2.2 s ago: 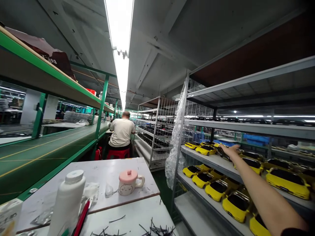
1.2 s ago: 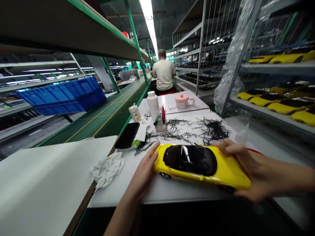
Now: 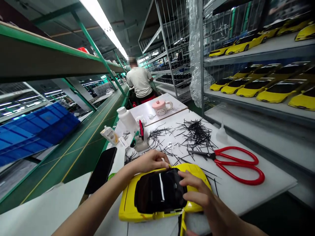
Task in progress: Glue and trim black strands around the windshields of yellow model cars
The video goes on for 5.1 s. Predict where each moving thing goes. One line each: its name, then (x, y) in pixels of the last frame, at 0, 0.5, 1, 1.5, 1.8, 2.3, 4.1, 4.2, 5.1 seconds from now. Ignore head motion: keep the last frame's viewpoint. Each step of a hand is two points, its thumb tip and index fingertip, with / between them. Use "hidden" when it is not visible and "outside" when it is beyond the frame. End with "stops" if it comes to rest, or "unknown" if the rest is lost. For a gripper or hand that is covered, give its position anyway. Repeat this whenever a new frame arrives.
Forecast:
yellow model car: (165, 192) (164, 190) (165, 190) (166, 189) (166, 193) (166, 194) (169, 189) (169, 187) (163, 190)
black tweezers: hidden hidden hidden hidden hidden hidden (199, 190) (202, 207) (184, 194)
left hand: (171, 167)/(169, 167) (170, 165)/(167, 164) (171, 163)/(170, 162) (160, 146)/(162, 146) (146, 190)/(146, 170) (146, 209)/(134, 188) (153, 210)/(139, 186) (153, 210)/(139, 185) (154, 212)/(138, 187)
right hand: (188, 220)/(183, 202) (187, 231)/(182, 206) (186, 234)/(183, 208) (194, 216)/(182, 204) (178, 148)/(180, 148) (181, 142)/(181, 142) (194, 202)/(197, 193) (183, 218)/(188, 212) (162, 207)/(167, 211)

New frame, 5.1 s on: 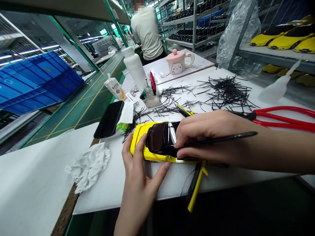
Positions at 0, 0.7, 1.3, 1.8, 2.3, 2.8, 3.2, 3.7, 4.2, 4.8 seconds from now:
yellow model car: (175, 142) (182, 144) stops
black tweezers: (217, 140) (201, 131) (218, 126) (225, 124) (225, 124) hidden hidden hidden hidden hidden
thin black strand: hidden (179, 172) (186, 160) (181, 157) (176, 155) (179, 154) (180, 155) (179, 156) (181, 154) (185, 164)
left hand: (162, 159)/(146, 135) (159, 162)/(155, 144) (165, 156)/(172, 158) unknown
right hand: (179, 153)/(186, 157) (186, 163)/(189, 161) (224, 118)/(233, 123) (189, 102)/(193, 101) (188, 104)/(194, 101) (175, 156)/(187, 159) (175, 156)/(186, 158) (173, 156)/(187, 157) (179, 160)/(186, 157) (190, 161)/(200, 166)

